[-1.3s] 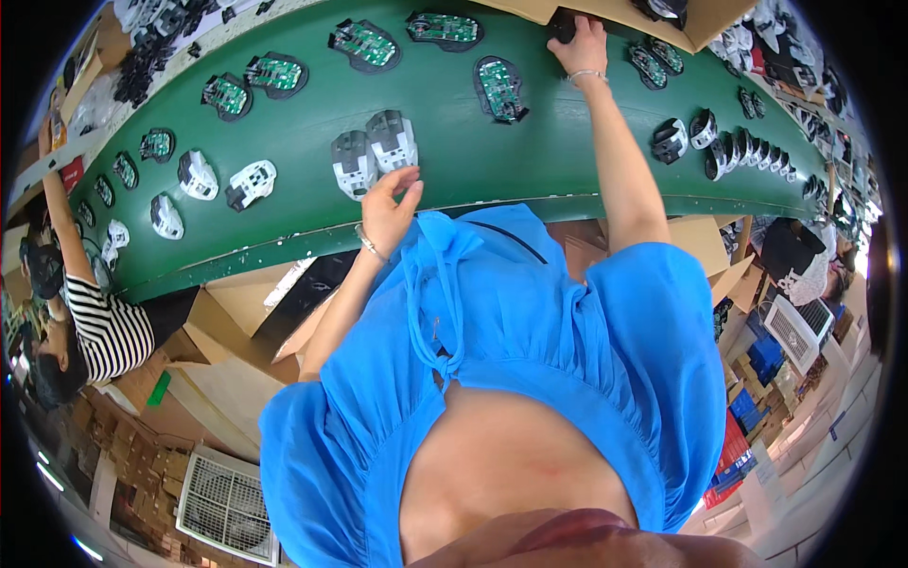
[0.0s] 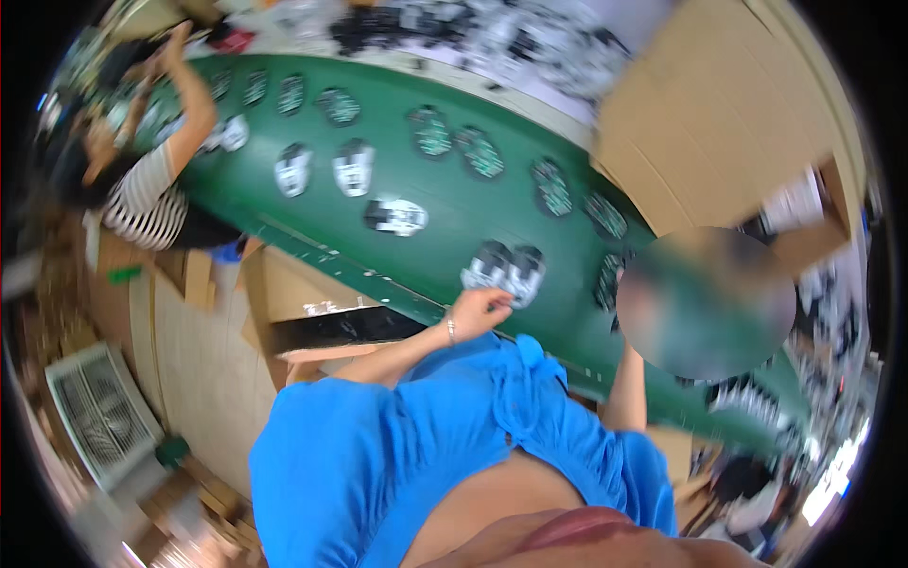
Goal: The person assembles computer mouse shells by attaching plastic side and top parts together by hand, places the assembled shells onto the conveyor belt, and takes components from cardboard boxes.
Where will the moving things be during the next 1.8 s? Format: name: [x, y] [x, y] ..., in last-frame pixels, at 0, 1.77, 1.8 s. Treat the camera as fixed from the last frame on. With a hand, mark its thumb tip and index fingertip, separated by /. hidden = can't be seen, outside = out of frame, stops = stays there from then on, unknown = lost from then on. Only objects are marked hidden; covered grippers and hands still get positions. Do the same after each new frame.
left hand: [507, 312]/[509, 299] outside outside
right hand: [620, 272]/[643, 266] [492, 208]/[493, 197] [490, 208]/[492, 198]

